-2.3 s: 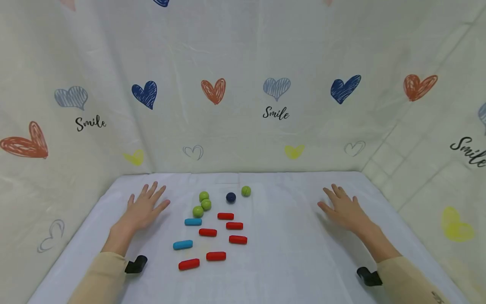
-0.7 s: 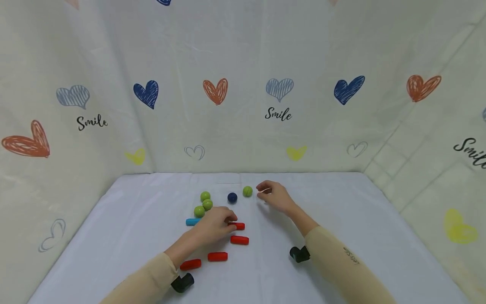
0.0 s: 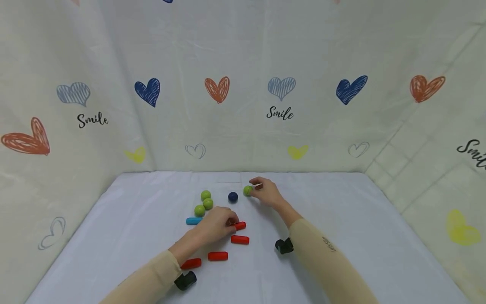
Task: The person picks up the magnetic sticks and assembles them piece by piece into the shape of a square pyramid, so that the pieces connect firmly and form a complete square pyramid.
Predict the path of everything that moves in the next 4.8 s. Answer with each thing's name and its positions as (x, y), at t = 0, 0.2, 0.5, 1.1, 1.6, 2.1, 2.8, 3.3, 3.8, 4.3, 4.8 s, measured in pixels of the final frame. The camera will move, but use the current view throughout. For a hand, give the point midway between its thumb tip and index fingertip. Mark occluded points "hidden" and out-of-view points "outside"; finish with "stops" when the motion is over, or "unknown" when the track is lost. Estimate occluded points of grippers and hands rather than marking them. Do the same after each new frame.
green magnetic ball: (248, 191) (248, 191) (248, 191) (255, 194) (257, 201) (259, 207) (262, 212) (265, 213) (267, 213) stops
red magnetic stick: (238, 226) (239, 226) (239, 226) (240, 224) (241, 217) (243, 212) (250, 212) (253, 213) stops
left hand: (244, 227) (245, 228) (245, 227) (247, 226) (247, 219) (249, 213) (255, 214) (256, 214) (248, 208) (228, 193) (216, 188)
right hand: (255, 188) (253, 188) (254, 189) (260, 194) (263, 201) (264, 208) (267, 214) (270, 215) stops

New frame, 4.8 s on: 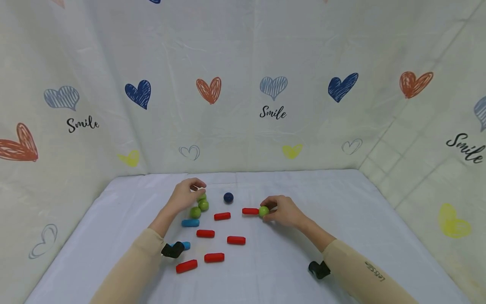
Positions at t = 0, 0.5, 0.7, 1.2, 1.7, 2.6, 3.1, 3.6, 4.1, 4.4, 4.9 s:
green magnetic ball: (202, 198) (202, 198) (202, 198) (202, 197) (201, 195) (205, 191) (213, 196) (224, 202) (232, 208) (237, 211) (240, 211)
left hand: (211, 189) (208, 190) (208, 191) (209, 193) (208, 191) (212, 189) (222, 194) (233, 202) (241, 208) (246, 211) (251, 211)

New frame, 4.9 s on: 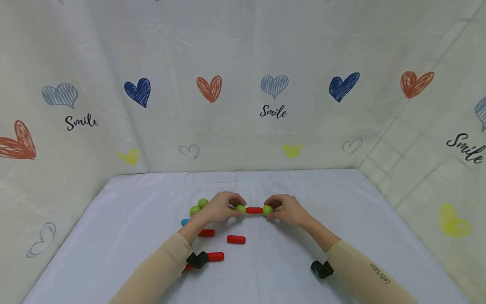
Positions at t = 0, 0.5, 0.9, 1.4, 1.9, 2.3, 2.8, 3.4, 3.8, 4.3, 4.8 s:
green magnetic ball: (267, 210) (270, 211) (273, 212) (275, 214) (273, 218) (273, 218) (276, 222) (275, 228) (271, 231) (269, 231) (267, 234)
green magnetic ball: (241, 210) (243, 213) (246, 210) (248, 208) (248, 208) (248, 208) (251, 207) (258, 206) stops
red magnetic stick: (254, 210) (257, 212) (260, 211) (262, 212) (260, 212) (260, 212) (263, 214) (266, 217) (265, 219) (264, 219) (262, 221)
red magnetic stick: (223, 216) (223, 216) (223, 216) (223, 216) (223, 216) (224, 215) (224, 216) (224, 216) (227, 214) (234, 214) (240, 211)
left hand: (251, 210) (249, 211) (241, 210) (237, 212) (234, 214) (233, 215) (232, 217) (232, 217) (235, 216) (242, 215) (247, 213)
right hand: (272, 212) (275, 212) (278, 214) (278, 214) (265, 208) (262, 209) (263, 207) (266, 208) stops

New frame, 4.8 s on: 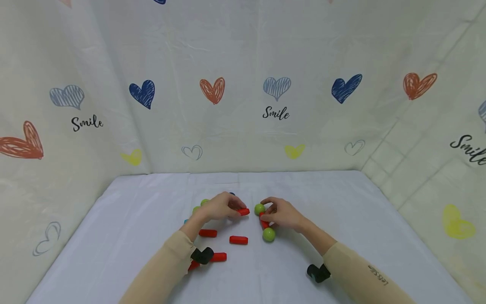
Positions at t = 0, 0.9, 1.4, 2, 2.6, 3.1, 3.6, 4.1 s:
left hand: (250, 214) (253, 213) (253, 211) (244, 204) (224, 193) (214, 196) stops

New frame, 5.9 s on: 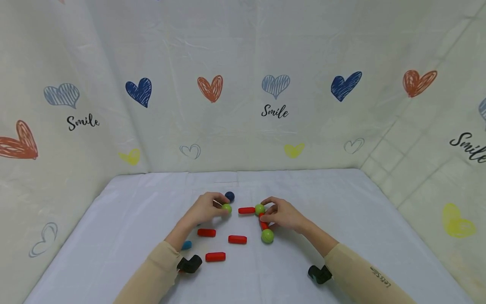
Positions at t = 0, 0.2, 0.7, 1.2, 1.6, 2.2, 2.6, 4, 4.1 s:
green magnetic ball: (226, 209) (229, 209) (234, 212) (234, 211) (235, 211) (236, 211) (236, 210) (260, 202) (261, 202)
red magnetic stick: (247, 210) (247, 210) (247, 210) (246, 211) (248, 210) (249, 210) (249, 210) (269, 210) (269, 210)
left hand: (235, 209) (238, 209) (241, 211) (241, 210) (238, 210) (237, 218) (242, 228) (247, 242) (246, 241)
right hand: (267, 213) (267, 213) (267, 213) (267, 213) (269, 213) (268, 205) (260, 207) (279, 213) (279, 213)

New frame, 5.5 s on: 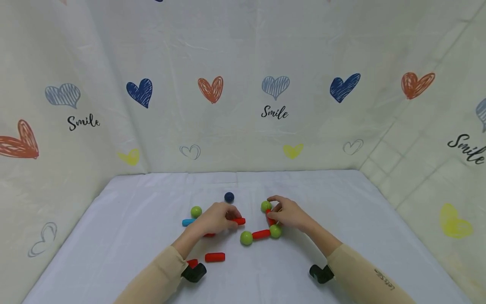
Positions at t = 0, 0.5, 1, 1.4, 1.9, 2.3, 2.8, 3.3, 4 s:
red magnetic stick: (238, 222) (242, 217) (245, 214) (248, 213) (250, 211) stops
left hand: (246, 224) (251, 219) (253, 216) (256, 215) (258, 213) (259, 210) (258, 210) (250, 206) (231, 200)

